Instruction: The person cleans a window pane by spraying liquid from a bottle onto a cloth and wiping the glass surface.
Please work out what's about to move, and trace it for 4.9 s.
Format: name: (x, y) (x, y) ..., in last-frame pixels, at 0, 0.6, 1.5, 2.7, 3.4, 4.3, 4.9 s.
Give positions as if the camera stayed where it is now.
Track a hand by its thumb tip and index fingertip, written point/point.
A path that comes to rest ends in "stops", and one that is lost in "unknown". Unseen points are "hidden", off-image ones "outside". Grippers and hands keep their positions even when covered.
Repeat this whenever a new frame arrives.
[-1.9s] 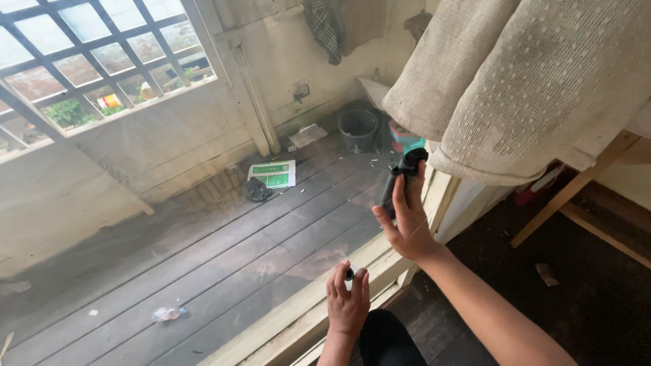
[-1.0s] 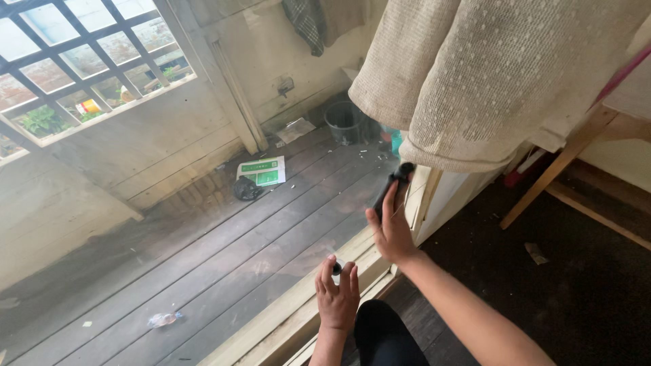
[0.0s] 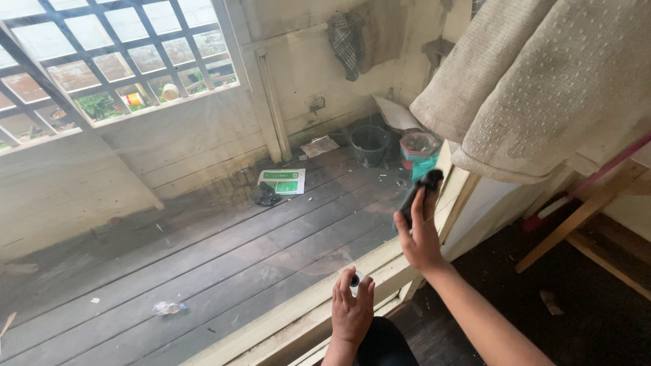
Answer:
dark grey cleaning cloth: (419, 195) (386, 224) (372, 190) (355, 215) (436, 181) (376, 188) (407, 245)
right hand: (397, 214)/(421, 182) (370, 248)/(380, 223) (359, 223)/(366, 197) (341, 244)/(335, 231) (413, 204)/(441, 177) (367, 225)/(368, 208) (393, 258)/(409, 237)

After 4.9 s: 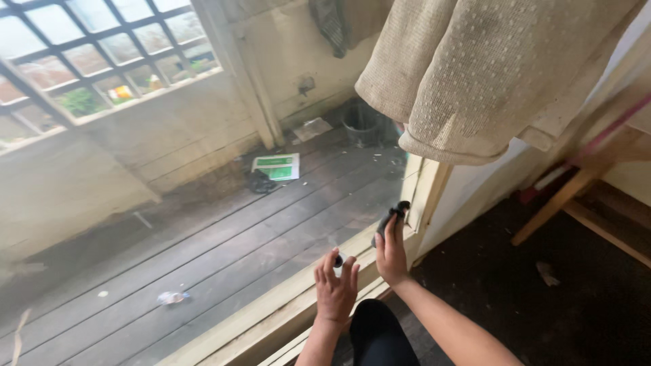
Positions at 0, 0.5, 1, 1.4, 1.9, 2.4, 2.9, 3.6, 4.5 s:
dark grey cleaning cloth: (392, 221) (396, 271) (392, 291) (380, 292) (352, 299) (367, 281) (390, 232) (225, 234) (317, 195)
clear spray bottle with black nozzle: (340, 266) (344, 299) (306, 318) (288, 304) (339, 267) (351, 247) (333, 244) (266, 319) (293, 309)
left hand: (357, 267)/(352, 259) (358, 293)/(330, 271) (331, 309)/(251, 289) (312, 303)/(230, 260) (354, 273)/(321, 226) (368, 234)/(342, 211) (349, 232)/(323, 209) (282, 308)/(242, 295) (306, 302)/(277, 299)
right hand: (378, 234)/(393, 213) (393, 284)/(404, 256) (390, 302)/(400, 269) (382, 300)/(391, 268) (353, 305)/(356, 271) (356, 300)/(364, 269) (390, 247)/(407, 216) (221, 285)/(193, 273) (297, 229)/(291, 214)

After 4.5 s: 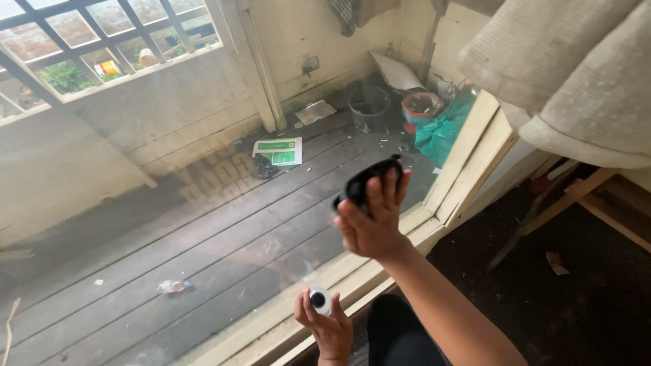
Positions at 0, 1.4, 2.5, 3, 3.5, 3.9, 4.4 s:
dark grey cleaning cloth: (367, 184) (374, 111) (358, 174) (418, 163) (412, 172) (392, 159) (383, 175)
clear spray bottle with black nozzle: (321, 303) (332, 301) (338, 303) stops
left hand: (335, 296)/(306, 293) (350, 291)/(316, 286) (368, 262)/(375, 248) (337, 227)/(342, 209) (335, 225)/(333, 211) (355, 230)/(358, 220) (359, 227)/(356, 217)
right hand: (341, 221)/(341, 204) (346, 173)/(330, 144) (331, 222)/(321, 196) (391, 193)/(402, 169) (385, 203)/(395, 179) (366, 194)/(364, 167) (361, 207)/(354, 194)

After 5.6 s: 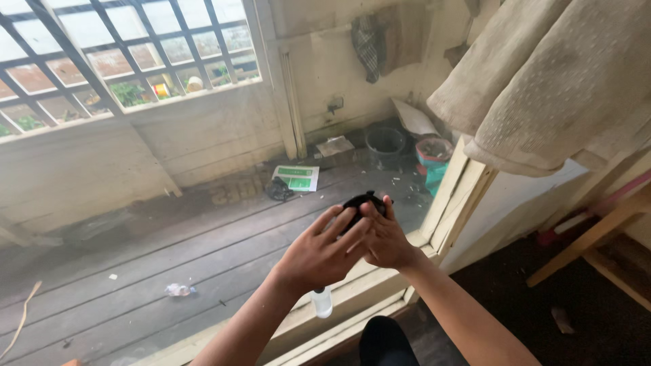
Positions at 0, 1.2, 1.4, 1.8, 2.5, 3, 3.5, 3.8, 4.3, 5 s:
dark grey cleaning cloth: (362, 208) (396, 89) (397, 133) (396, 218) (348, 106) (345, 222) (349, 225) (301, 137) (324, 251) (269, 170)
left hand: (359, 245)/(369, 230) (380, 115)/(380, 113) (382, 157)/(381, 154) (379, 237)/(377, 238) (319, 132)/(328, 132) (328, 239)/(329, 238) (328, 244)/(329, 240) (258, 164)/(274, 154) (300, 269)/(307, 259) (233, 200)/(245, 185)
right hand: (358, 238)/(356, 216) (424, 107)/(418, 94) (423, 145)/(414, 132) (409, 227)/(403, 223) (387, 123)/(376, 105) (372, 222)/(361, 215) (373, 230)/(362, 224) (347, 146)/(329, 136) (349, 247)/(338, 246) (312, 175)/(296, 163)

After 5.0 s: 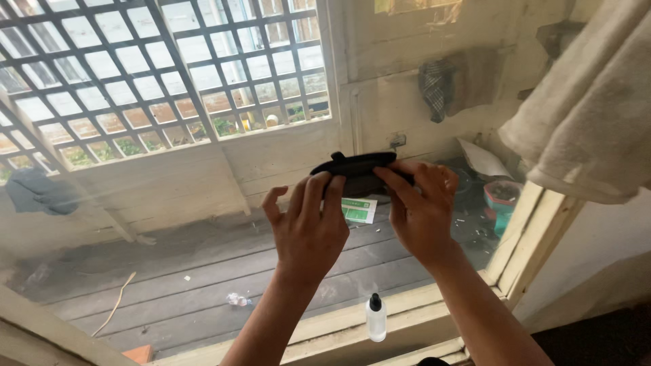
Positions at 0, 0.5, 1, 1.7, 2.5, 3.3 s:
dark grey cleaning cloth: (356, 173) (343, 248) (354, 215) (379, 251) (412, 182) (410, 211)
left hand: (326, 193)/(337, 182) (314, 262)/(325, 251) (322, 236)/(335, 222) (351, 269)/(362, 255) (381, 205)/(395, 185) (379, 228)/(390, 220)
right hand: (389, 183)/(378, 169) (368, 249)/(358, 244) (385, 222)/(373, 212) (403, 251)/(396, 248) (437, 187)/(430, 175) (440, 221)/(432, 210)

